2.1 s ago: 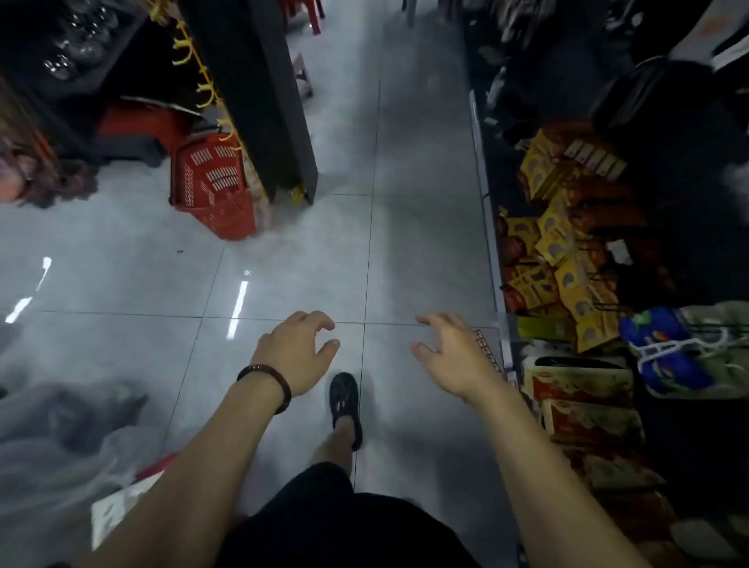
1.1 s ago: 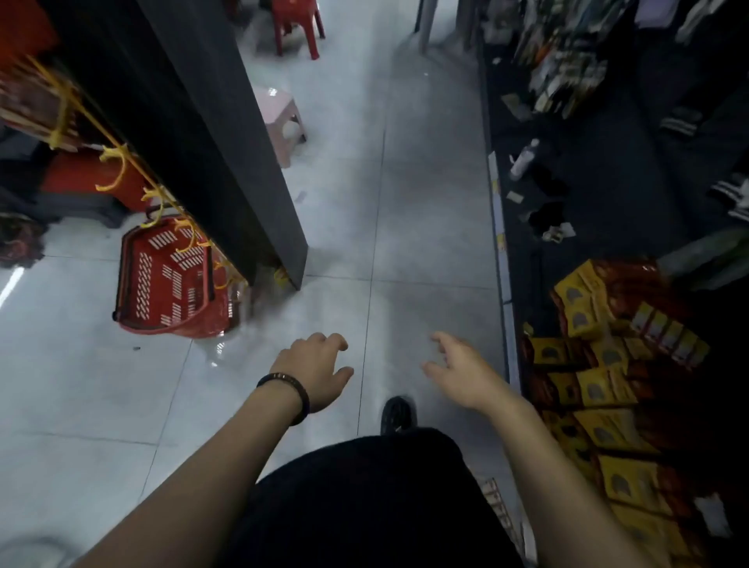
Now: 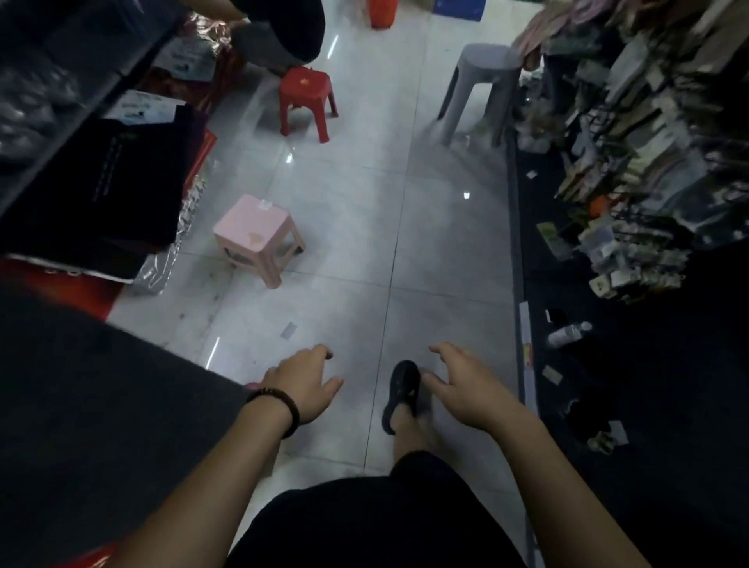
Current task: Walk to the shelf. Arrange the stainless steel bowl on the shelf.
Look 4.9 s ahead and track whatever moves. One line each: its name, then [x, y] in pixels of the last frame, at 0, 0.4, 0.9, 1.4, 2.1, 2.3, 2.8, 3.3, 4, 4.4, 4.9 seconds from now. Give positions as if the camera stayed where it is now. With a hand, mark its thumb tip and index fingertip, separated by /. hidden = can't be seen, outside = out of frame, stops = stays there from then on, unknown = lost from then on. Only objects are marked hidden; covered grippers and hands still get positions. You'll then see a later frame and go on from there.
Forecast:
left hand: [341, 376]/[329, 353] [323, 230]/[311, 228] [272, 128]/[262, 133] [235, 66]/[229, 73] [194, 15]/[186, 24] [163, 9]/[155, 19] outside outside outside outside outside
right hand: [425, 372]/[432, 346] [397, 217]/[397, 206] [314, 98]/[312, 91] [275, 42]/[271, 42] outside outside outside outside outside outside outside

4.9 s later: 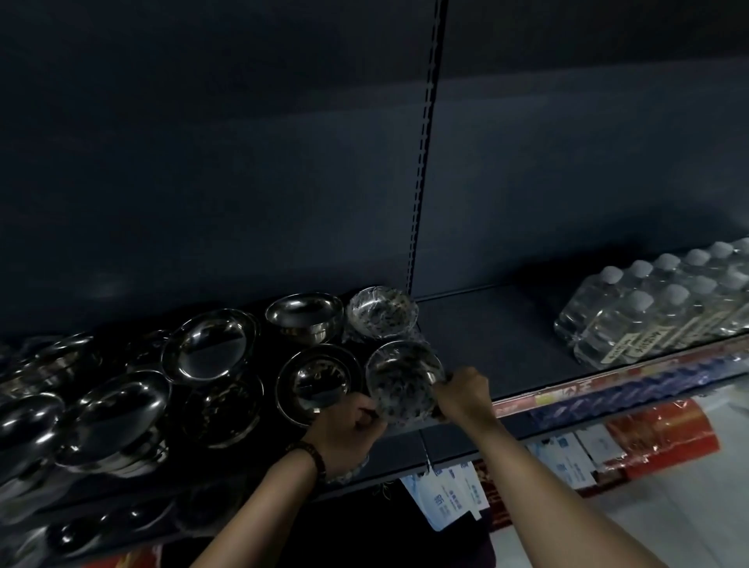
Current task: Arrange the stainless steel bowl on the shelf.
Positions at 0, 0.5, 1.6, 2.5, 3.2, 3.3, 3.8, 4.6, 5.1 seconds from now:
small plastic-wrapped steel bowl: [405, 379] [413, 336] [380, 309] [396, 329] [403, 333] stops
small plastic-wrapped steel bowl: [383, 312] [383, 312] [384, 327] [401, 351] hidden hidden hidden hidden hidden
shiny steel bowl: [304, 316] [304, 316] [304, 316] [304, 316] [304, 316] [304, 316] [304, 316] [306, 295] [316, 367]
left hand: [383, 420]/[378, 413] [390, 363]/[376, 338] [366, 312]/[363, 317] [377, 338]/[370, 341] [322, 377]/[327, 384] [292, 406]/[291, 410] [299, 409]/[305, 433] [295, 423]/[300, 429] [274, 412]/[294, 409]
right hand: [430, 380]/[440, 406] [457, 338]/[460, 360] [406, 312]/[407, 317] [424, 326]/[421, 332] [416, 352]/[412, 353] [384, 373]/[385, 375] [339, 375]/[352, 375] [326, 332]/[317, 323] [337, 416]/[325, 408]

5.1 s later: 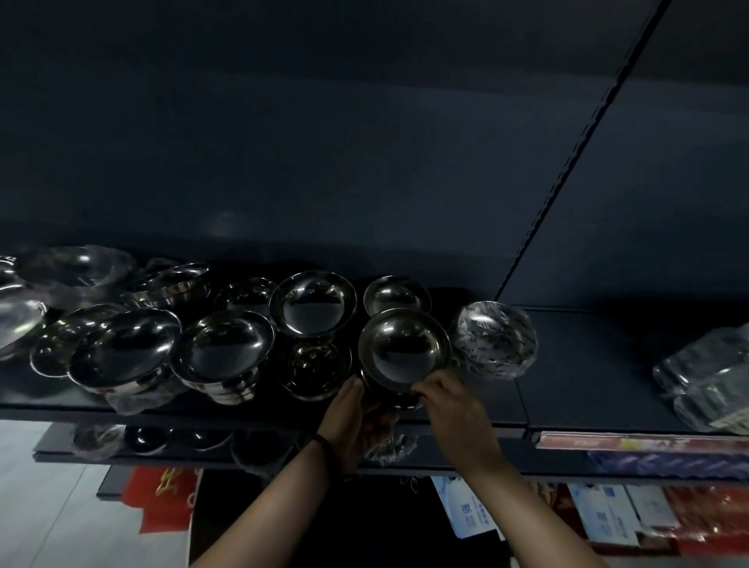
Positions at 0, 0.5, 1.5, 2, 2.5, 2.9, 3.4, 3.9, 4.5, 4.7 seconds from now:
shiny steel bowl: [404, 349] [405, 356] [348, 301] [307, 275] [315, 295] [320, 290] [277, 276] [217, 301] [218, 329] [216, 329]
short stack of steel bowls: [312, 305] [312, 305] [312, 305] [312, 305] [315, 323] [319, 319] [278, 316] [219, 343] [219, 369] [217, 371]
left hand: [365, 382]/[383, 384] [378, 381]/[381, 364] [315, 327]/[308, 311] [264, 284]/[269, 295] [271, 310]/[273, 321] [286, 298]/[291, 311] [231, 279]/[233, 291] [159, 310]/[167, 324] [160, 347]/[168, 363] [160, 342]/[172, 358]
right hand: [424, 402]/[415, 391] [427, 405]/[412, 399] [359, 359]/[353, 347] [334, 279]/[336, 294] [347, 303]/[351, 309] [349, 300]/[354, 305] [313, 271]/[323, 293] [256, 292]/[253, 308] [261, 323]/[261, 345] [259, 321]/[258, 346]

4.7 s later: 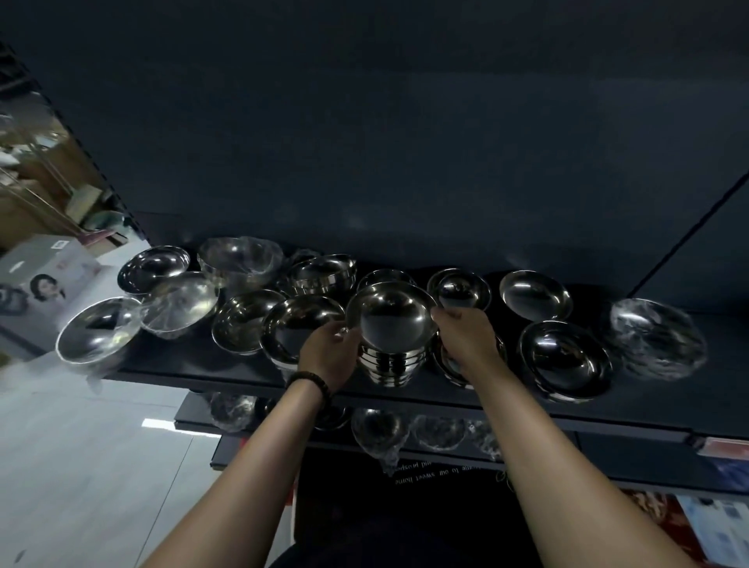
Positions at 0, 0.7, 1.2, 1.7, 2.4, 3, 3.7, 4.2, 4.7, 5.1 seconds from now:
short stack of steel bowls: [392, 371] [392, 371] [392, 371] [392, 371] [392, 371] [343, 353] [246, 355] [246, 324] [249, 328] [233, 351]
wide shiny steel bowl: [298, 330] [305, 329] [331, 265] [391, 304] [391, 304] [312, 277] [210, 279] [225, 277] [199, 283] [173, 296]
left hand: [361, 325]/[362, 341] [266, 338]/[269, 337] [283, 275]/[282, 297] [360, 287]/[346, 314] [369, 315]/[370, 332] [306, 294]/[308, 281] [165, 311]/[200, 303] [186, 320]/[190, 325] [221, 351]/[223, 356] [199, 368]/[206, 371]
right hand: [436, 310]/[436, 333] [409, 336]/[424, 354] [432, 319]/[414, 338] [431, 301]/[419, 319] [427, 307]/[411, 327] [369, 277]/[378, 311] [282, 310]/[277, 318] [281, 323]/[287, 308] [270, 338]/[276, 325] [259, 345]/[259, 332]

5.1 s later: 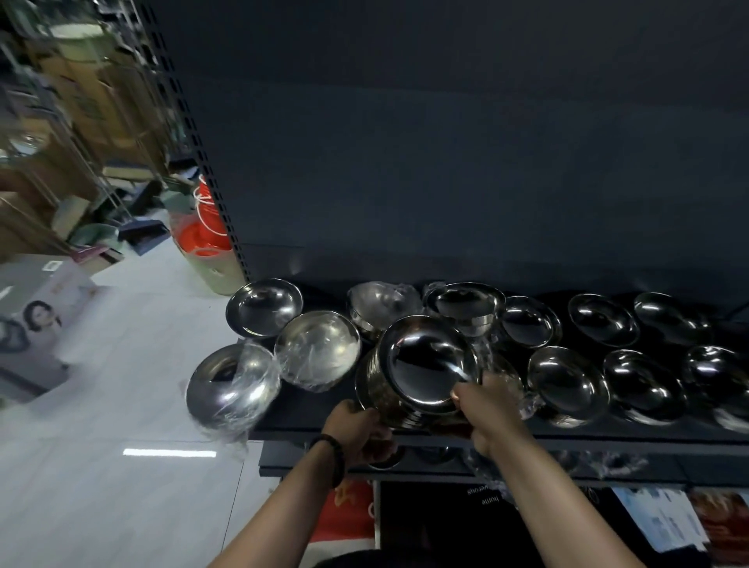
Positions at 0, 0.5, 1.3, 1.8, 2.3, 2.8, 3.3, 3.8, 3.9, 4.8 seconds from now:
short stack of steel bowls: [404, 402] [402, 422] [399, 414] stops
wide shiny steel bowl: [428, 362] [415, 372] [419, 369] [425, 370] [455, 374] [455, 374] [455, 374] hidden hidden hidden
deep shiny steel bowl: [465, 305] [465, 305] [465, 305] [465, 305] [470, 306] [464, 304] [417, 315] [403, 358] stops
left hand: [381, 426]/[384, 428] [386, 424]/[390, 410] [376, 356]/[393, 367] [374, 363]/[377, 382] [382, 366]/[376, 363] [393, 374]/[396, 371] [378, 305]/[376, 298] [367, 368]/[371, 368] [366, 369]/[370, 368] [360, 354]/[348, 351]
right hand: [458, 398]/[450, 382] [443, 376]/[434, 374] [440, 357]/[442, 378] [434, 353]/[449, 384] [497, 306]/[498, 328] [491, 309]/[485, 322] [472, 320]/[460, 330] [445, 351]/[438, 365] [444, 353]/[436, 359] [458, 347]/[450, 354]

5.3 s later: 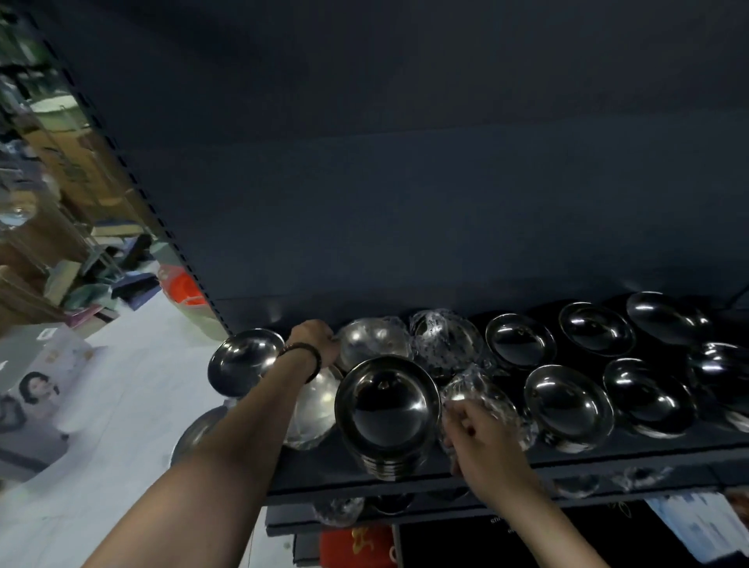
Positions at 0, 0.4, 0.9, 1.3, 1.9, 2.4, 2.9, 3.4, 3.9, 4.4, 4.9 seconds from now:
large plastic-wrapped steel bowl: [373, 340] [375, 342] [349, 321] [266, 349] [297, 389] [302, 386] [310, 385] [300, 366] [277, 394] [284, 412] [271, 410]
large plastic-wrapped steel bowl: [311, 409] [311, 409] [311, 409] [311, 409] [311, 409] [311, 409] [295, 419] [281, 411] [256, 444] [260, 460] [252, 458]
large steel bowl in loose plastic wrap: [197, 436] [197, 436] [197, 436] [197, 436] [197, 436] [197, 436] [197, 436] [197, 436] [225, 465] [243, 478] [244, 480]
left hand: [337, 335]/[332, 348] [339, 344]/[333, 342] [306, 315]/[308, 315] [210, 362]/[214, 374] [257, 381]/[253, 396] [267, 382]/[249, 405] [267, 388]/[256, 391] [194, 375]/[198, 393] [194, 465]/[206, 447] [209, 425]/[221, 423] [221, 433]/[231, 422]
right hand: [445, 410]/[437, 411] [397, 429]/[423, 422] [377, 436]/[390, 456] [386, 435]/[395, 448] [296, 434]/[308, 444] [297, 402]/[324, 419] [310, 413]/[324, 428] [303, 407]/[303, 408] [286, 436]/[281, 437] [292, 452]/[289, 459] [278, 433]/[292, 458]

